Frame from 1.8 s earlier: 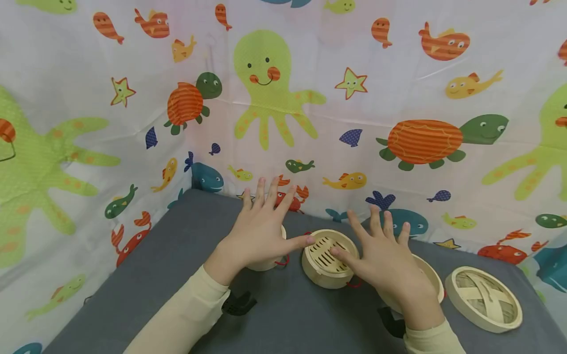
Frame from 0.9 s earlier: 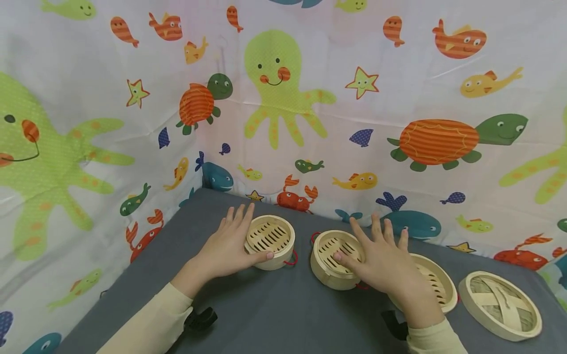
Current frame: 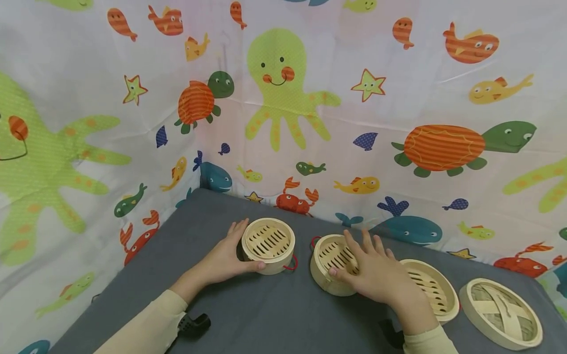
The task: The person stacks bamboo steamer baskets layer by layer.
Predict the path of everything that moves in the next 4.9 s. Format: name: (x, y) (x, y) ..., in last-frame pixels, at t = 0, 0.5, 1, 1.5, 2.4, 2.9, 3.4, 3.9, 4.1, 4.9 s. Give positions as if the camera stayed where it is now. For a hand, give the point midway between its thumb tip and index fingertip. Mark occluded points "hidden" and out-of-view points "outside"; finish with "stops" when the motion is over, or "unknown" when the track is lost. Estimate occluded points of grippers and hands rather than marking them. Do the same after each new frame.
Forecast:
bamboo steamer basket: (337, 264) (337, 264) (337, 263) (337, 263) (335, 255) (331, 246) (315, 240) (300, 237) (293, 235) (274, 233)
right hand: (338, 248) (337, 255) (342, 254) (341, 256) (342, 246) (338, 239) (321, 234) (305, 231) (298, 229) (281, 226)

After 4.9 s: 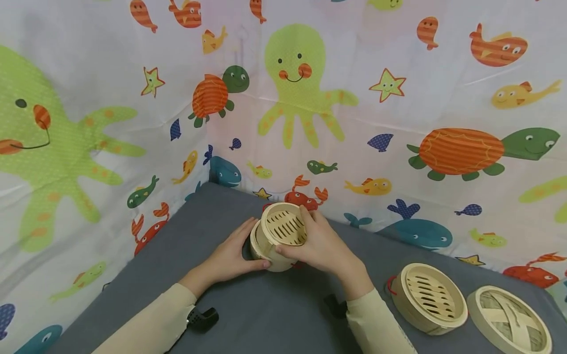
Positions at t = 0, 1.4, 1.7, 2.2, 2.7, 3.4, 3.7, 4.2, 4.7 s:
right hand: (291, 224) (284, 221) (286, 217) (310, 203) (330, 203) (356, 212) (369, 219) (386, 229) (398, 241)

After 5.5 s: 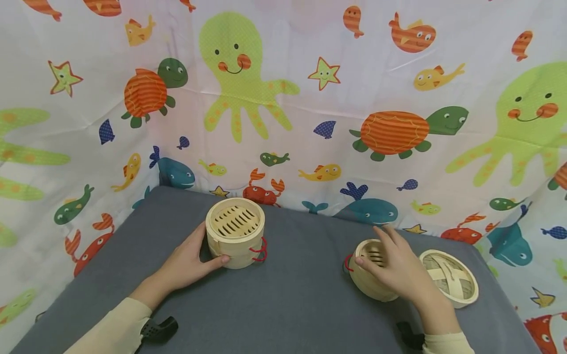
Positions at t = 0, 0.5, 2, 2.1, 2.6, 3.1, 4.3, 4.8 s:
bamboo steamer basket: (377, 269) (377, 269) (366, 267) (364, 266) (358, 261) (357, 260) (346, 253) (333, 240)
right hand: (366, 240) (374, 246) (370, 253) (369, 252) (364, 246) (363, 247) (355, 239) (342, 226)

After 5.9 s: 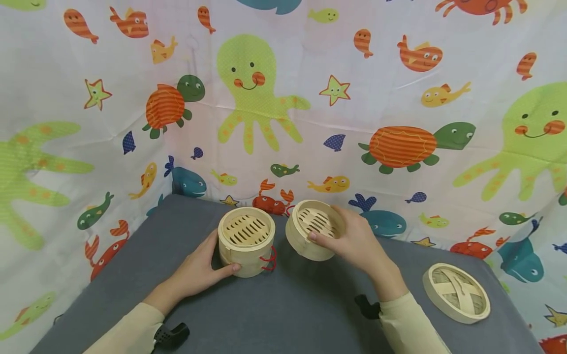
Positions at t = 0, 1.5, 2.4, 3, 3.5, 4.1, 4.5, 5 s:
bamboo steamer basket: (315, 229) (285, 224) (269, 221) (258, 220) (253, 220) (246, 218) stops
right hand: (318, 221) (289, 215) (273, 209) (261, 210) (256, 209) (251, 206) stops

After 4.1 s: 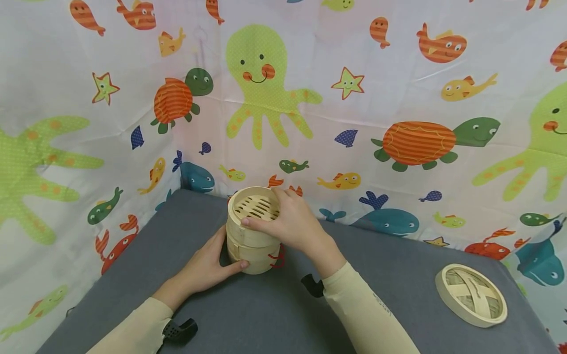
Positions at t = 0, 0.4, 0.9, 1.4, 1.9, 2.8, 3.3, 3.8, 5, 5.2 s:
right hand: (259, 204) (257, 204) (258, 204) (280, 197) (310, 203) (345, 219) (358, 227) (377, 234) (434, 258) (446, 264)

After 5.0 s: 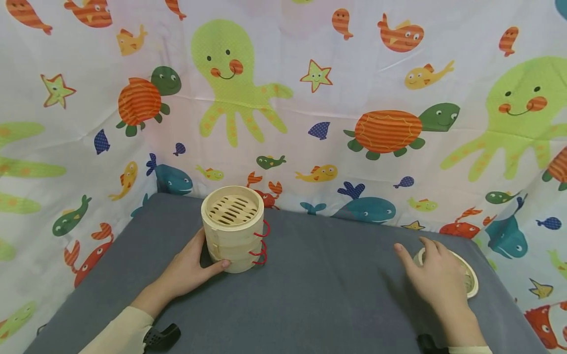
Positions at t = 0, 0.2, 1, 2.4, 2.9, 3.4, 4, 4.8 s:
woven bamboo steamer lid: (448, 273) (448, 273) (445, 271) (437, 262) (409, 246) (387, 235) (355, 217) (328, 201)
right hand: (409, 243) (421, 247) (442, 270) (433, 259) (405, 246) (384, 235) (352, 220) (325, 206)

